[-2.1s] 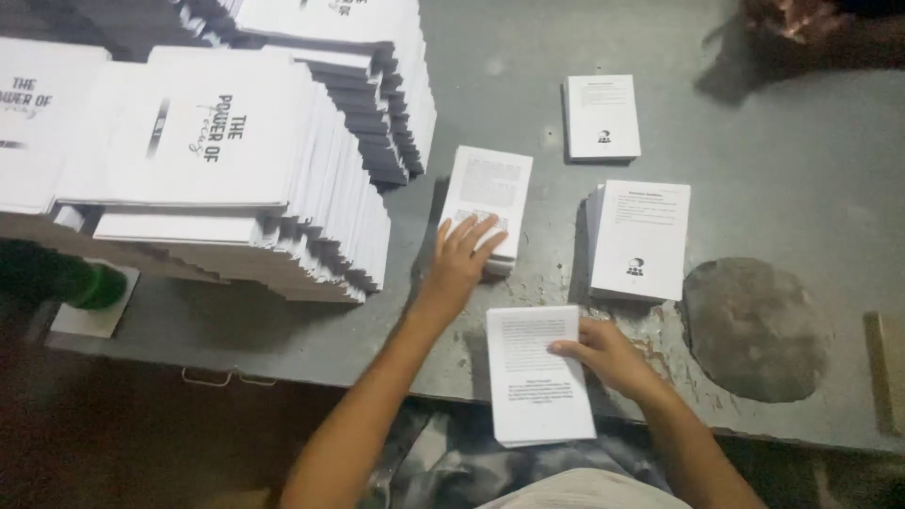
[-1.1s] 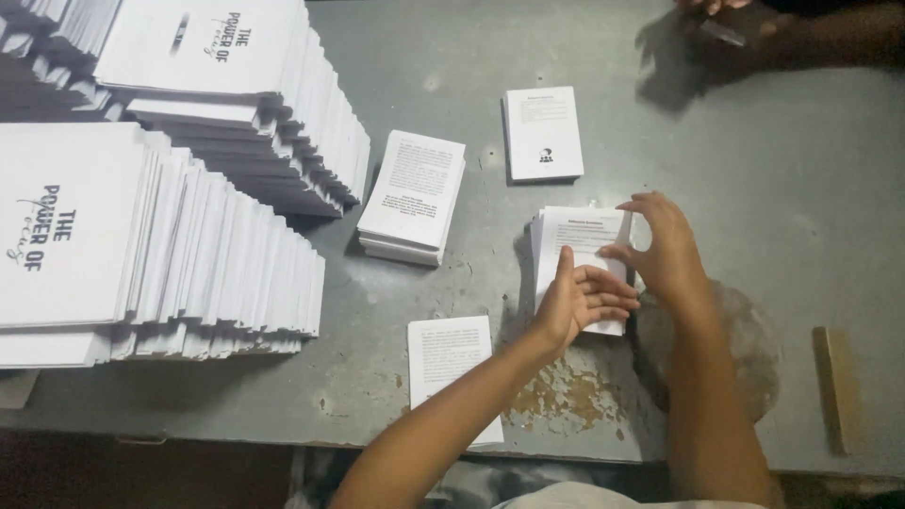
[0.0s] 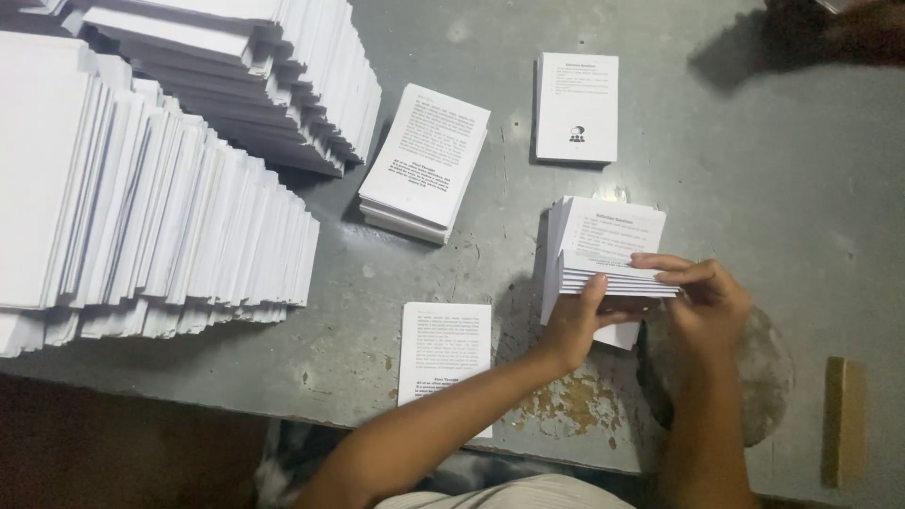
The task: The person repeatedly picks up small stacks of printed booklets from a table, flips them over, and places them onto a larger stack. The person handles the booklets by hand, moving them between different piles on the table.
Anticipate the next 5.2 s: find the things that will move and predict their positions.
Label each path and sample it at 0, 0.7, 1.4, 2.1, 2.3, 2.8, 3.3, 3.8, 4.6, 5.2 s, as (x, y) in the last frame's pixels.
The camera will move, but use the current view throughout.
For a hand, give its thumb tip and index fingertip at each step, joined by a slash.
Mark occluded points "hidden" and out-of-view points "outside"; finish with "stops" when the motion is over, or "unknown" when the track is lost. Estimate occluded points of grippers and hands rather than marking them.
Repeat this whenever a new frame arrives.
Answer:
booklet section with people icon: (617, 277) (615, 281) (617, 290) (623, 308) (623, 314) (624, 309) (624, 298) (622, 303) (619, 297) (614, 309)
left hand: (602, 273)/(635, 265) (596, 296)/(613, 325) (599, 309)/(617, 283) (614, 328)/(635, 297) (618, 340)/(631, 304) (615, 335)/(634, 311) (614, 325)/(642, 300) (607, 323)/(645, 327) (600, 314)/(640, 333) (599, 320)/(621, 281)
right hand: (659, 285)/(662, 279) (642, 291)/(669, 231) (646, 299)/(650, 284) (656, 310)/(654, 303) (660, 317)/(657, 316) (662, 313)/(657, 306) (654, 306)/(677, 249) (659, 311)/(655, 289) (666, 257)/(695, 210) (696, 351)/(662, 325)

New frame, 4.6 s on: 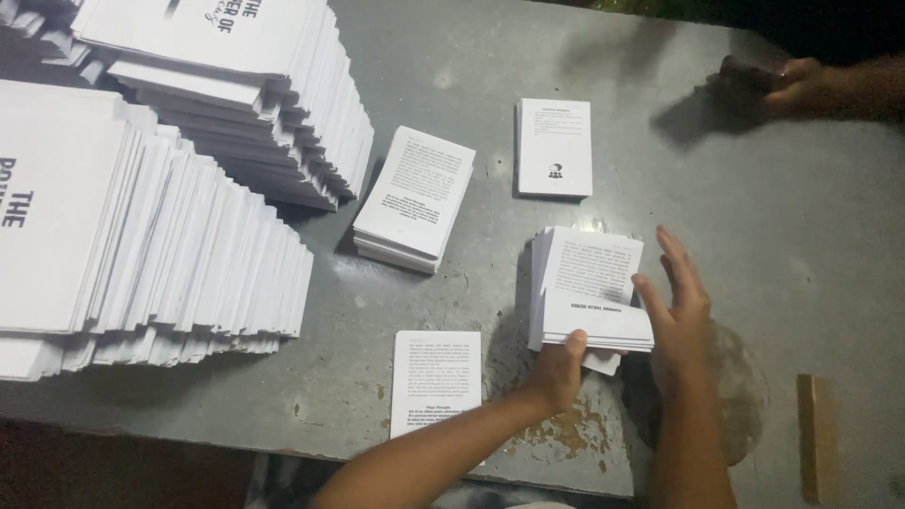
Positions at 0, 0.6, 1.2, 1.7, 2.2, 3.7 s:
booklet with text page and title cover: (436, 393) (436, 393) (436, 393) (436, 393) (429, 427) (427, 470)
booklet section with people icon: (595, 315) (591, 327) (593, 300) (580, 332) (551, 434) hidden
left hand: (578, 331)/(616, 350) (577, 336)/(596, 300) (556, 286)/(597, 303) (373, 453)/(411, 496) (397, 466)/(413, 472) (406, 455)/(394, 427)
right hand: (636, 277)/(660, 234) (666, 363)/(636, 341) (628, 315)/(615, 297) (615, 331)/(622, 297) (586, 444)/(583, 408) (474, 482)/(480, 417)

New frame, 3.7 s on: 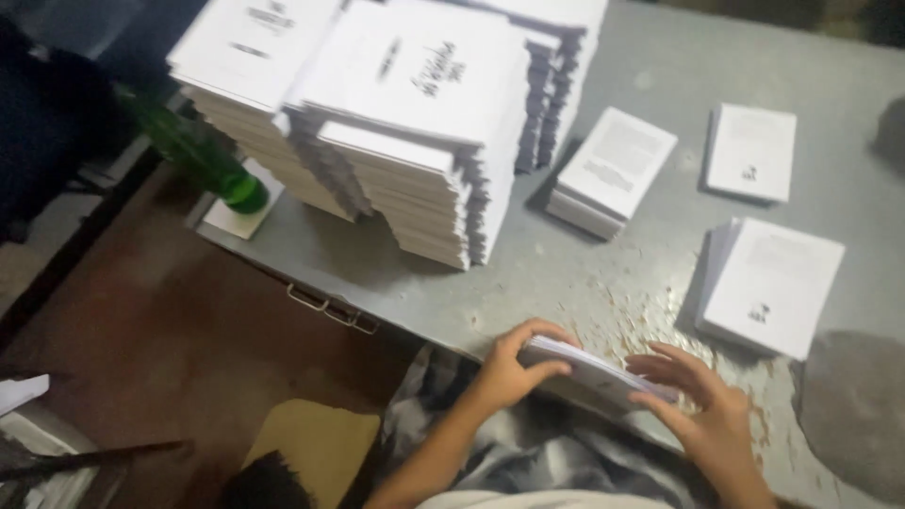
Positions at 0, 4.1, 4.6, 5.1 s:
booklet with text page and title cover: (597, 373) (260, 21) (267, 24) (268, 39)
left hand: (568, 367)/(564, 340) (232, 50)/(187, 53) (260, 59)/(235, 62) (216, 55)/(213, 78)

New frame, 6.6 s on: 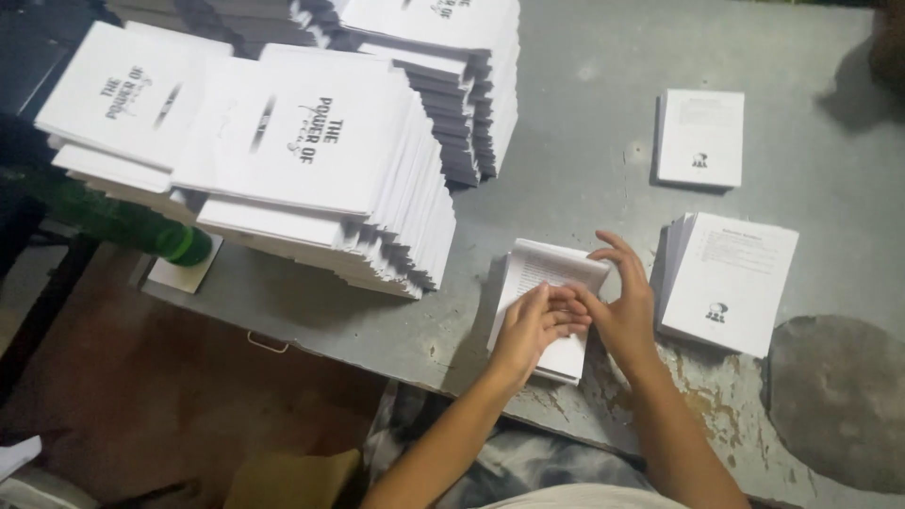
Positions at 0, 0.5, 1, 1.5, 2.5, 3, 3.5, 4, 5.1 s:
thick stack of text pages: (544, 314) (549, 297) (549, 297) (549, 297) (549, 297) (546, 303) (551, 225) (551, 200) (551, 200)
booklet with text page and title cover: (556, 269) (549, 311) (547, 312) (546, 313) (551, 299) (635, 417) (600, 386) (589, 381) (589, 381)
left hand: (546, 285)/(570, 295) (557, 295)/(565, 310) (540, 315)/(552, 336) (538, 312)/(553, 338) (533, 329)/(569, 332) (551, 402)/(585, 355) (532, 298)/(573, 260) (732, 297)/(754, 310) (713, 283)/(738, 291)
right hand: (569, 287)/(592, 262) (568, 322)/(582, 317) (567, 326)/(579, 319) (566, 326)/(578, 319) (596, 313)/(584, 300) (669, 397)/(661, 377) (634, 373)/(652, 359) (749, 274)/(801, 230) (779, 306)/(775, 300)

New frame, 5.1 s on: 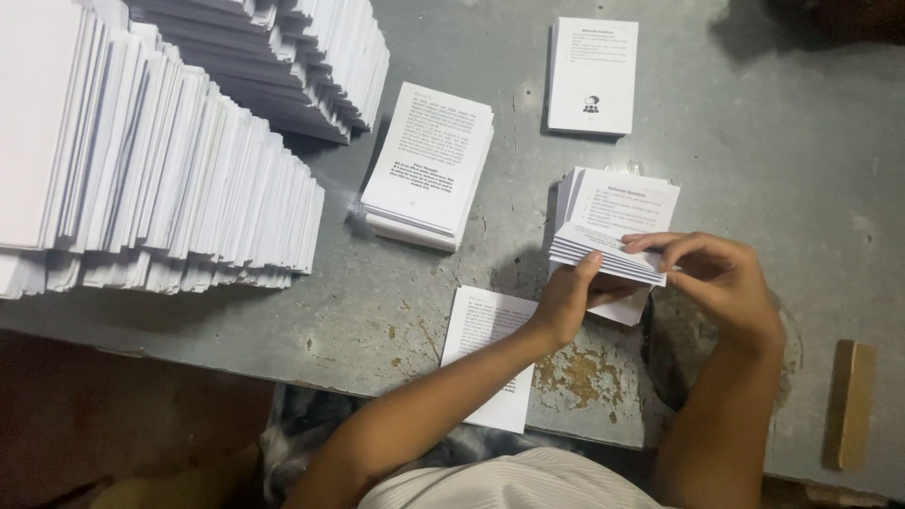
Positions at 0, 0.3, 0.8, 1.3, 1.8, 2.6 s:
booklet section with people icon: (609, 256) (607, 259) (610, 258) (606, 262) (608, 258) (633, 250)
left hand: (599, 254)/(627, 254) (597, 262)/(622, 250) (596, 275)/(627, 283) (592, 262)/(616, 257) (590, 259)/(621, 261) (455, 377)/(443, 425)
right hand: (660, 276)/(657, 270) (659, 276)/(657, 272) (655, 284)/(660, 216) (661, 282)/(656, 300) (661, 278)/(658, 293) (653, 255)/(669, 270)

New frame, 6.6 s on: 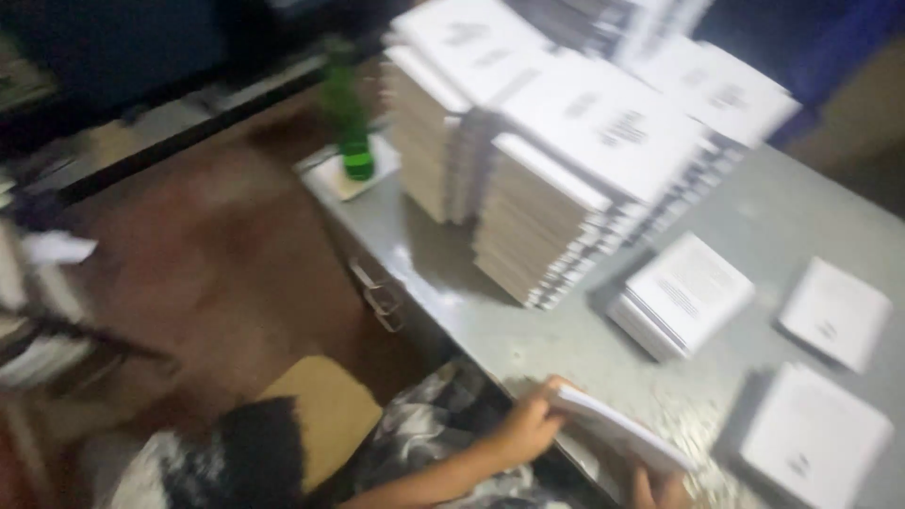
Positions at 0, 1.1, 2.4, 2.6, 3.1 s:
booklet with text page and title cover: (619, 433) (581, 462) (602, 475) (610, 453) (650, 389)
left hand: (566, 417)/(577, 397) (546, 447)/(548, 417) (630, 364)/(636, 298) (596, 353)/(597, 316) (575, 380)/(593, 366)

